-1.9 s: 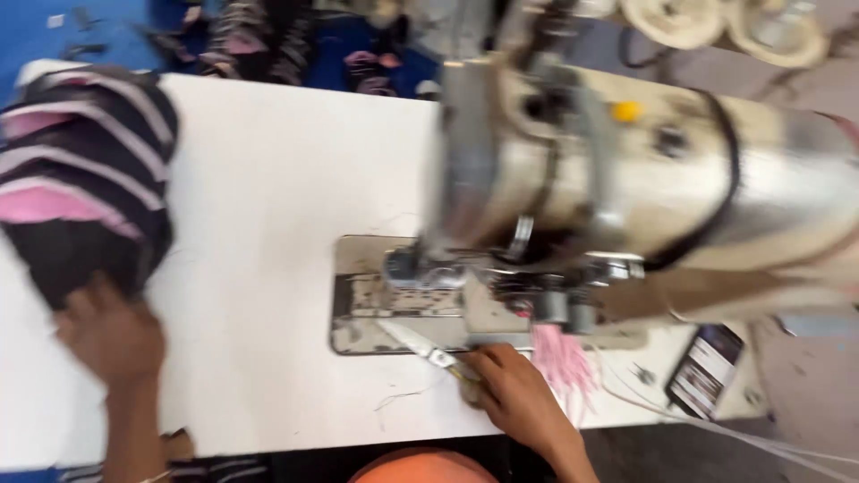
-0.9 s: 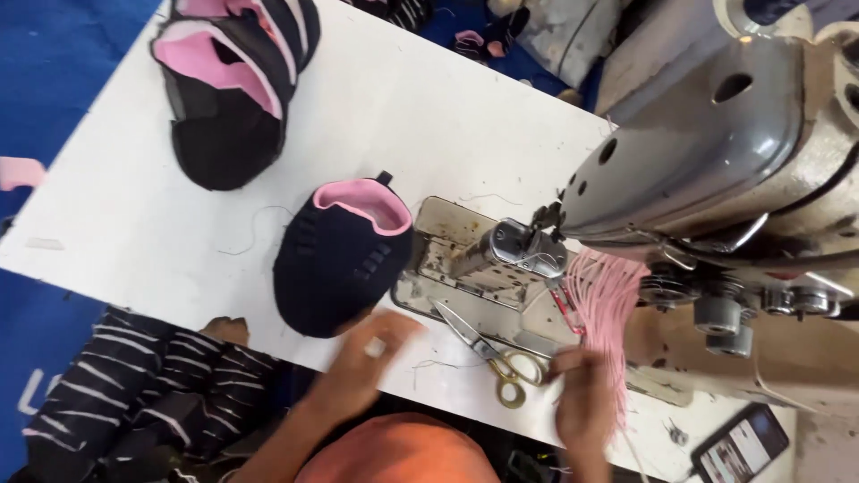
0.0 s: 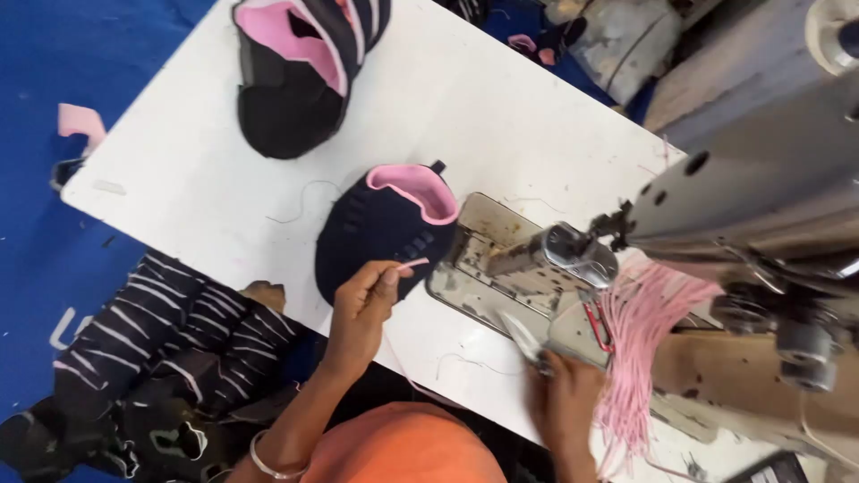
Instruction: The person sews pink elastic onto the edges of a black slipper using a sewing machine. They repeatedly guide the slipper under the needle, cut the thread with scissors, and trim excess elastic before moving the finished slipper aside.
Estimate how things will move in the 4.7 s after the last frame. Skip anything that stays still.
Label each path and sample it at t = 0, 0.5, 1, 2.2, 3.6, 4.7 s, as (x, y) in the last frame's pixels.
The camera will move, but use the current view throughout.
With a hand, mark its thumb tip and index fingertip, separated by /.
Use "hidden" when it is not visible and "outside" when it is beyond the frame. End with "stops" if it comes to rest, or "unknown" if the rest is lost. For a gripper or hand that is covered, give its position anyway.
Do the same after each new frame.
black slipper upper with pink lining: (385, 235) (374, 240) (362, 258) (404, 311) (446, 355) (466, 332)
scissors with gold handles: (540, 357) (582, 361) stops
pink elastic cord: (400, 272) (362, 255) (349, 279) (400, 340) (447, 377) (470, 321)
left hand: (393, 271)/(410, 277) (366, 247)/(366, 249) (351, 278)/(353, 281) (396, 332)/(393, 329) (459, 313)/(460, 299) (463, 385)/(461, 378)
right hand: (528, 369)/(539, 351) (412, 271)/(401, 224) (388, 300)/(396, 244) (442, 340)/(439, 294) (484, 352)/(503, 315) (481, 381)/(496, 350)

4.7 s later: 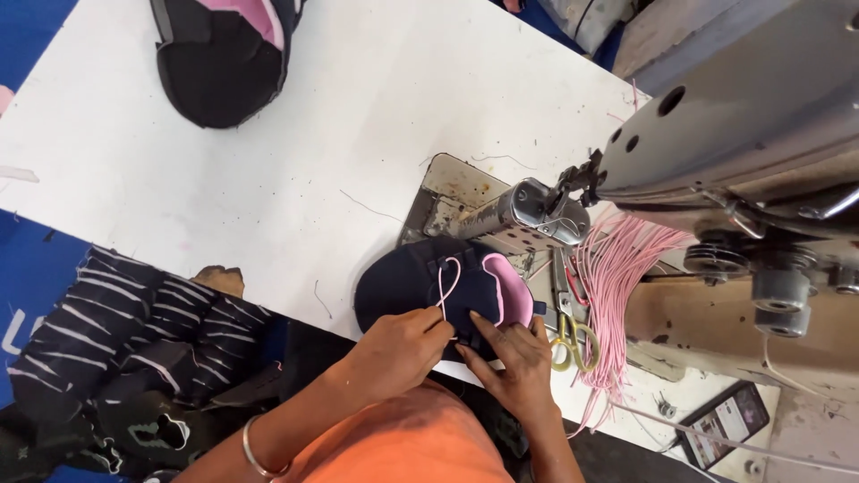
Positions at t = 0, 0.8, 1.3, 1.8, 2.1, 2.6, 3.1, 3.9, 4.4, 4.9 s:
black slipper upper with pink lining: (443, 295) (429, 292) (414, 289) (426, 304) (423, 306) (426, 307) (432, 307) (430, 295) (416, 350) (449, 365)
pink elastic cord: (447, 284) (445, 279) (415, 297) (423, 309) (427, 310) (434, 315) (439, 317) (430, 294) (429, 325) (469, 350)
left hand: (443, 349)/(440, 342) (454, 359)/(455, 343) (469, 415)/(450, 402) (408, 270)/(418, 259) (416, 270)/(422, 267) (436, 266)/(440, 258) (448, 266)/(446, 258) (407, 216)/(415, 223) (370, 219)/(376, 205) (454, 318)/(467, 304)
right hand: (461, 344)/(475, 312) (470, 353)/(466, 308) (448, 360)/(449, 303) (440, 286)/(459, 240) (434, 287)/(455, 244) (436, 286)/(454, 251) (442, 290)/(455, 246) (465, 309)/(490, 273) (456, 320)/(456, 284) (487, 328)/(471, 298)

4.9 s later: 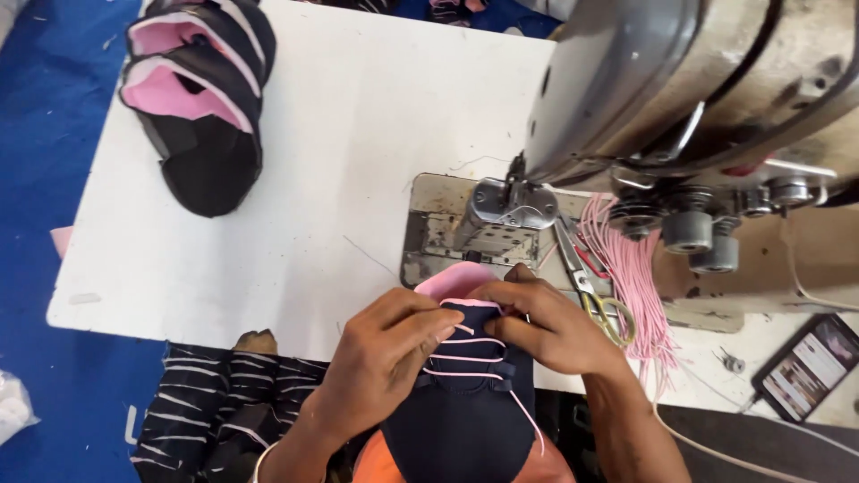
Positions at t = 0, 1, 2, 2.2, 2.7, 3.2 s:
black slipper upper with pink lining: (459, 376) (459, 384) (527, 298) (520, 282) (506, 267) (517, 271)
pink elastic cord: (466, 358) (474, 363) (528, 242) (524, 231) (513, 226) (525, 233)
left hand: (444, 331)/(452, 315) (457, 336)/(458, 306) (487, 204)/(494, 177) (487, 191)/(488, 172) (479, 198)/(480, 178) (490, 202)/(492, 174)
right hand: (495, 330)/(474, 305) (496, 333)/(491, 317) (518, 220)/(518, 201) (537, 212)/(534, 200) (737, 274)/(773, 269) (599, 313)/(655, 267)

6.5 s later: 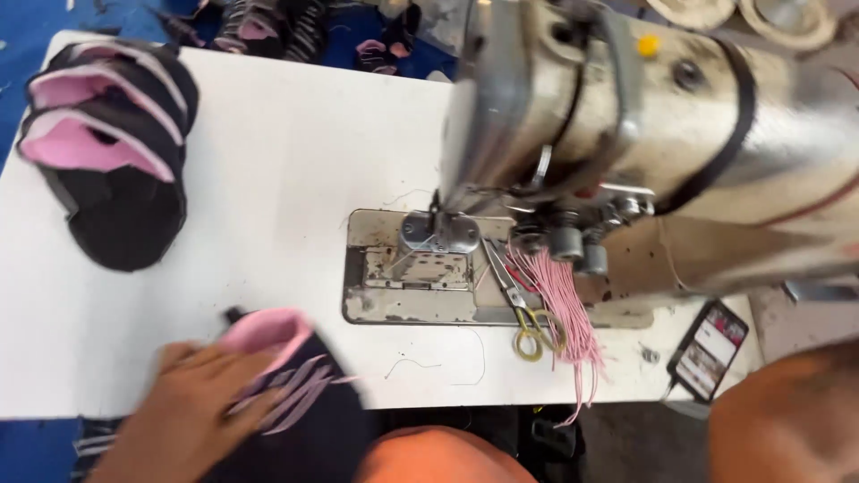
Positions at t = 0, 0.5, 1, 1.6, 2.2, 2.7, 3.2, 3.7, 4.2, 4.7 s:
black slipper upper with pink lining: (289, 396) (311, 358) (294, 346) (331, 17) hidden hidden hidden hidden hidden hidden
black slipper upper with pink lining: (114, 195) (114, 195) (114, 195) (114, 195) (114, 195) (114, 195) (114, 195) (118, 256) (304, 309) (279, 327)
scissors with gold handles: (518, 303) (505, 308) (490, 321) (471, 337) (493, 387) (514, 259) (503, 296) stops
pink elastic cord: (295, 393) (303, 361) (289, 351) hidden hidden hidden hidden hidden hidden hidden
left hand: (270, 401)/(266, 362) (276, 402)/(263, 377) (270, 392)/(256, 377) (194, 203)/(97, 168) (202, 264)/(139, 248) (197, 263)/(139, 248) (196, 267)/(143, 253) (166, 266)/(140, 261) (273, 328)/(246, 330) (340, 319)/(365, 312)

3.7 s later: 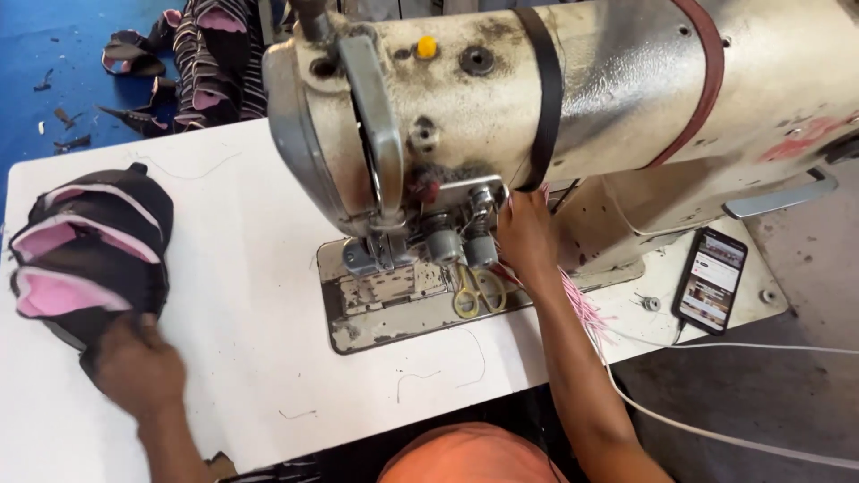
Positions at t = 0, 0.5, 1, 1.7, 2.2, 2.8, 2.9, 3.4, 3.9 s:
black slipper upper with pink lining: (94, 319) (274, 336) (258, 356) (270, 329) (263, 336) (327, 384) (312, 396) (333, 389) (336, 386)
pink elastic cord: hidden hidden (372, 384) (319, 399) (348, 434) (338, 412) (374, 390) (351, 399) (358, 388)
left hand: (150, 319)/(127, 320) (261, 357)/(239, 364) (312, 336)/(337, 324) (253, 338)/(264, 334) (297, 360)/(294, 352) (248, 370)/(255, 366) (291, 345)/(299, 345) (307, 382)/(308, 377) (327, 365)/(323, 358)
right hand: (504, 211)/(509, 203) (553, 202)/(566, 213) (410, 419)/(417, 411) (312, 351)/(272, 309) (308, 351)/(281, 301) (378, 395)/(350, 349) (359, 387)/(331, 347) (339, 380)/(313, 354) (337, 377)/(316, 350)

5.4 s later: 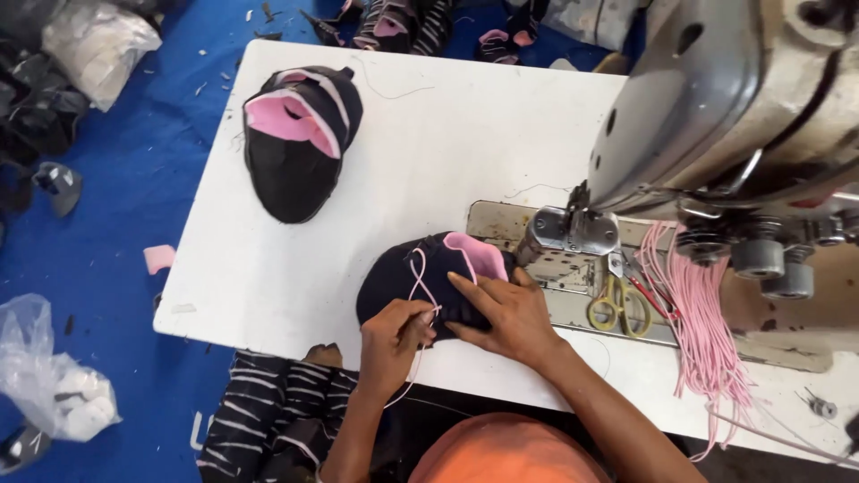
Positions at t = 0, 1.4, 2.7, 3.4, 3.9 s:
black slipper upper with pink lining: (429, 286) (420, 312) (431, 311) (532, 407) (525, 407)
pink elastic cord: (421, 286) (415, 316) (422, 311) (535, 391) (532, 392)
left hand: (428, 315)/(432, 311) (385, 270)/(389, 268) (390, 260)/(393, 264) (506, 367)/(511, 352) (510, 358)/(508, 341)
right hand: (452, 326)/(453, 274) (437, 315)/(432, 261) (456, 320)/(458, 292) (555, 356)/(528, 343) (531, 362)/(525, 345)

